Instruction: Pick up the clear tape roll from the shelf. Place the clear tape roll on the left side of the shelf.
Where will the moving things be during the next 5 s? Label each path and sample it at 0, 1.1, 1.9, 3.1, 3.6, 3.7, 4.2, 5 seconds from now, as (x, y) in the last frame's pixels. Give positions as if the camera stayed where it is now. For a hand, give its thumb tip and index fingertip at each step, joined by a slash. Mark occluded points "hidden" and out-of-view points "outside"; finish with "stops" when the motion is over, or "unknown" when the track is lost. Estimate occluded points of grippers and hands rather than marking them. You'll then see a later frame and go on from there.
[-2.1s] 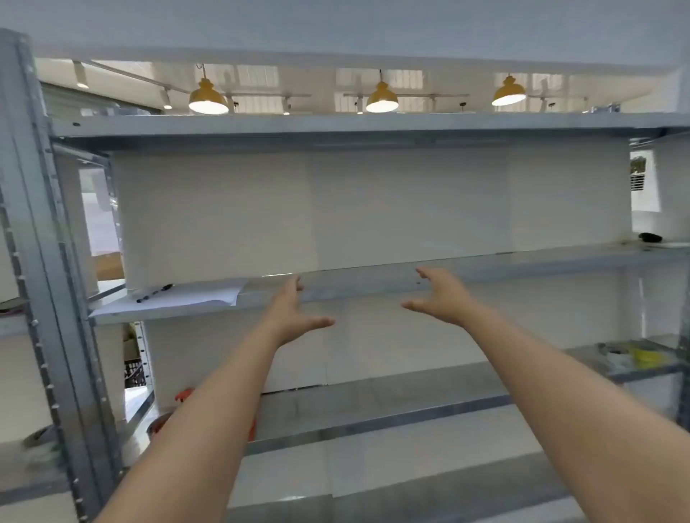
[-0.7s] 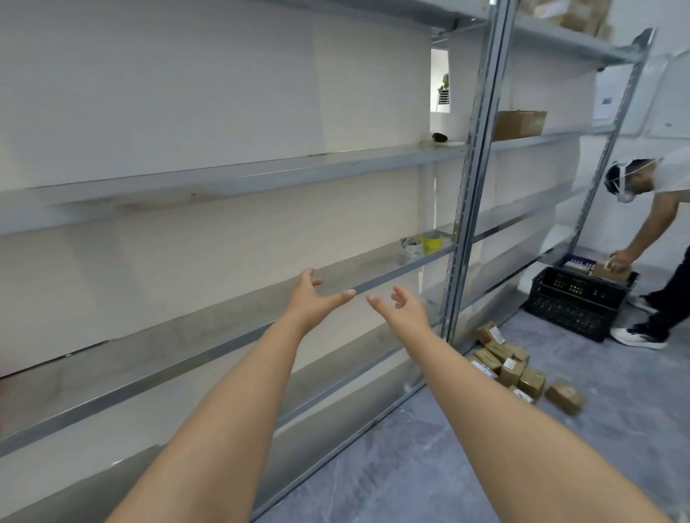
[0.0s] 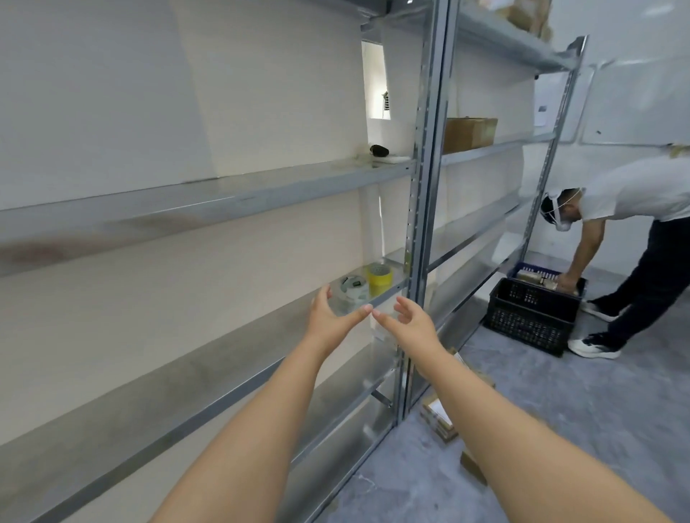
clear tape roll with green label: (354, 290) (354, 290) (353, 286) (317, 304) (269, 354) (253, 369) (135, 460) outside
left hand: (369, 305)/(328, 283) (366, 277)/(331, 275) (360, 288)/(337, 289) (337, 302)/(305, 309) (295, 352)/(257, 358) (280, 366)/(240, 374) (172, 453)/(108, 476) outside
right hand: (373, 309)/(396, 294) (378, 275)/(382, 263) (358, 294)/(357, 278) (331, 318)/(311, 297) (291, 372)/(262, 348) (277, 388)/(246, 361) (164, 484)/(128, 439) outside

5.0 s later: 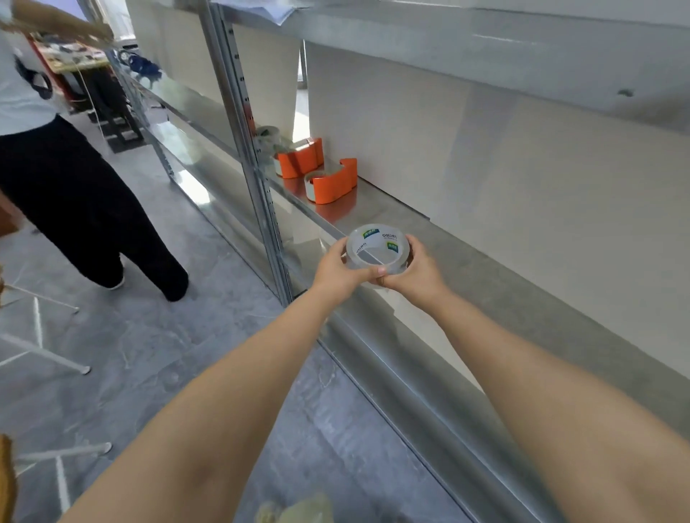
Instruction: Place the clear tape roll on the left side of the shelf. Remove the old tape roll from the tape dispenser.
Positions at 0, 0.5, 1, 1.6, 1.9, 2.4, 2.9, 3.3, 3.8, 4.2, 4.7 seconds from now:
clear tape roll with green label: (377, 249) (333, 200) (345, 205) (349, 192) (352, 197) stops
orange tape dispenser: (334, 182) (334, 182) (334, 182) (334, 182) (334, 182) (334, 182) (333, 182) (332, 172) (320, 161) (326, 157) (340, 152)
nearly empty whitish tape roll: (315, 187) (315, 187) (315, 187) (315, 187) (315, 187) (315, 187) (314, 178) (309, 159) (297, 136) (295, 125) (305, 115)
left hand: (385, 272)/(365, 243) (330, 216)/(325, 191) (337, 215)/(339, 193) (344, 204)/(352, 181) (347, 208)/(357, 190) (311, 175)/(313, 153) (311, 193)/(317, 184) (314, 162)/(320, 166) (308, 137)/(324, 146) (312, 135)/(329, 145) (330, 132)/(343, 139)
right hand: (369, 279)/(391, 242) (315, 219)/(348, 196) (331, 225)/(356, 198) (334, 197)/(362, 188) (335, 198)/(368, 199) (312, 177)/(348, 155) (306, 183)/(318, 182) (310, 173)/(317, 163) (306, 164)/(313, 163) (303, 168)/(310, 155) (327, 158)/(327, 152)

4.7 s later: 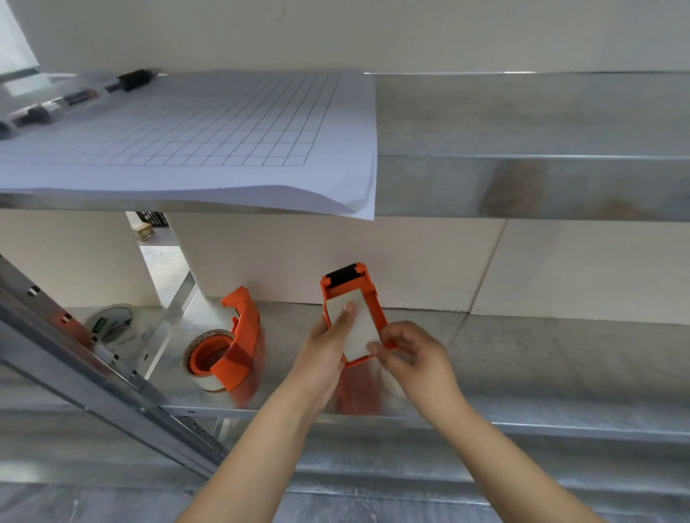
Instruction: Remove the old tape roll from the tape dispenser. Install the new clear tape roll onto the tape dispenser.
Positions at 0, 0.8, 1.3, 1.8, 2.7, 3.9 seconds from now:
clear tape roll with green label: (414, 361) (414, 361) (414, 361) (433, 329) (363, 348) (357, 402)
orange tape dispenser: (355, 314) (350, 303) (348, 316) (330, 308) (354, 325) (368, 418)
nearly empty whitish tape roll: (354, 325) (493, 335) (489, 362) stops
left hand: (352, 303)/(372, 300) (325, 289)/(346, 288) (308, 302)/(339, 302) (319, 302)/(344, 317) (367, 323)/(380, 315) (399, 435)/(373, 397)
right hand: (369, 346)/(377, 343) (487, 351)/(489, 348) (428, 394)/(424, 354) (432, 339)/(428, 338) (347, 397)/(384, 337) (401, 266)/(396, 282)

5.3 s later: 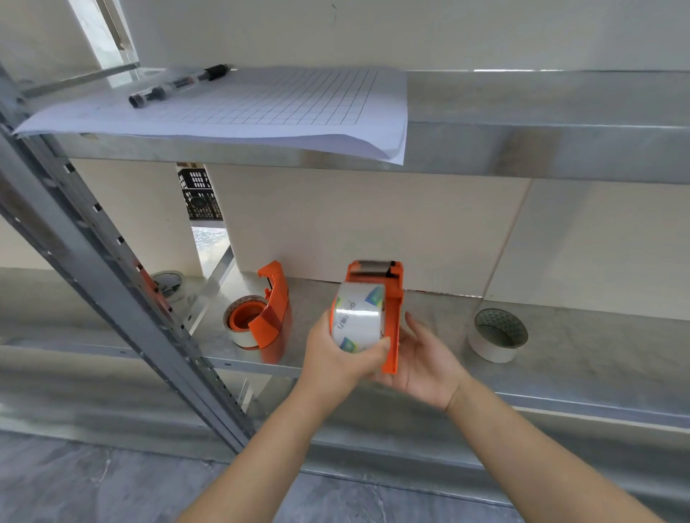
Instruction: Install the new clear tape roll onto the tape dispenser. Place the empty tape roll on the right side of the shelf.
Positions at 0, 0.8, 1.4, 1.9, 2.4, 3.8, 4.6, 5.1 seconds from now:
clear tape roll with green label: (359, 317) (364, 330) (358, 330) (358, 330) (351, 335) stops
orange tape dispenser: (377, 312) (378, 313) (372, 315) (371, 316) (360, 313) stops
nearly empty whitish tape roll: (498, 334) (498, 334) (498, 334) (498, 334) (498, 334) (667, 388) outside outside
left hand: (391, 345)/(374, 314) (353, 327)/(341, 332) (345, 326)/(329, 323) (344, 330)/(333, 325) (422, 310)/(394, 271) (661, 411)/(630, 359) outside outside
right hand: (395, 312)/(363, 318) (383, 311)/(375, 305) (380, 307)/(371, 303) (378, 309)/(376, 307) (447, 299)/(456, 288) (643, 410)/(681, 392) outside outside

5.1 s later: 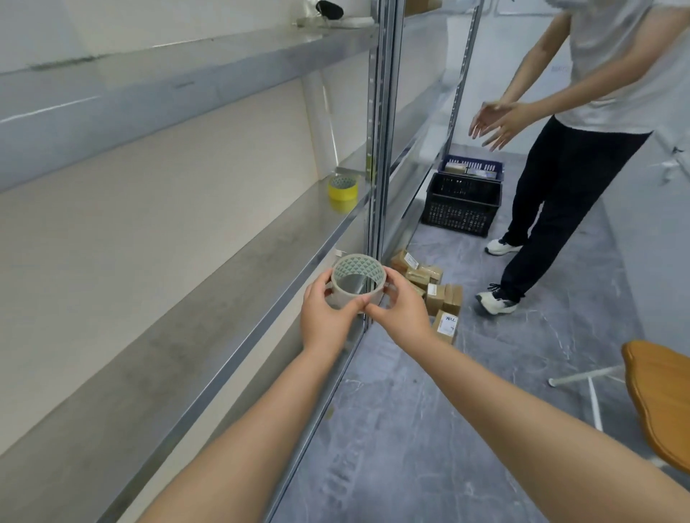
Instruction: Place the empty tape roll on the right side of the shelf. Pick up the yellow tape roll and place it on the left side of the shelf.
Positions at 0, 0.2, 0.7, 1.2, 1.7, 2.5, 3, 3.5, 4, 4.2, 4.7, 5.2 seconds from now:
nearly empty whitish tape roll: (358, 281) (369, 253) (376, 207) (337, 199) (319, 202) (320, 201) (320, 201) (320, 201) (320, 201) (320, 201) hidden hidden
yellow tape roll: (343, 189) (343, 189) (343, 189) (343, 189) (343, 189) (343, 186) (335, 172) (330, 179) (317, 227) (309, 253) (282, 376) outside
left hand: (369, 296)/(339, 266) (381, 262)/(350, 238) (387, 213)/(356, 204) (346, 206)/(320, 200) (330, 210)/(300, 208) (358, 194)/(321, 190) (349, 181)/(320, 178) (343, 188)/(316, 180) (334, 235)/(299, 238) (327, 261)/(289, 269) (305, 373)/(255, 401) outside
right hand: (357, 303)/(369, 267) (370, 272)/(379, 241) (382, 220)/(379, 198) (343, 209)/(340, 192) (327, 209)/(323, 194) (351, 195)/(341, 179) (344, 184)/(331, 167) (340, 195)/(319, 179) (333, 244)/(295, 224) (327, 272)/(285, 250) (305, 393)/(244, 373) outside

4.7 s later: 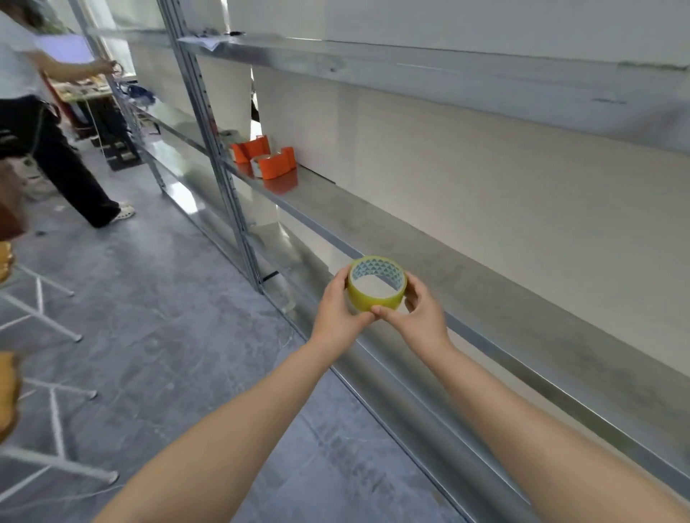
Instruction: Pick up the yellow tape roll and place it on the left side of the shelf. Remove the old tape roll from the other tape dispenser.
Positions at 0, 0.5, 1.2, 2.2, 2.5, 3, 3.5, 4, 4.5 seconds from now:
yellow tape roll: (376, 285) (307, 251) (278, 199) (251, 175) (270, 175) (289, 177) (283, 175) stops
left hand: (383, 313)/(364, 268) (313, 273)/(291, 239) (283, 214)/(265, 190) (245, 186)/(245, 165) (262, 182)/(266, 165) (278, 183)/(289, 171) (270, 176)/(283, 159) (247, 147)/(255, 134) (233, 150)/(234, 138)
right hand: (369, 312)/(392, 273) (301, 275)/(319, 241) (275, 214)/(288, 191) (242, 187)/(260, 169) (261, 184)/(281, 172) (280, 185)/(295, 173) (272, 176)/(303, 169) (247, 146)/(267, 139) (227, 144)/(241, 138)

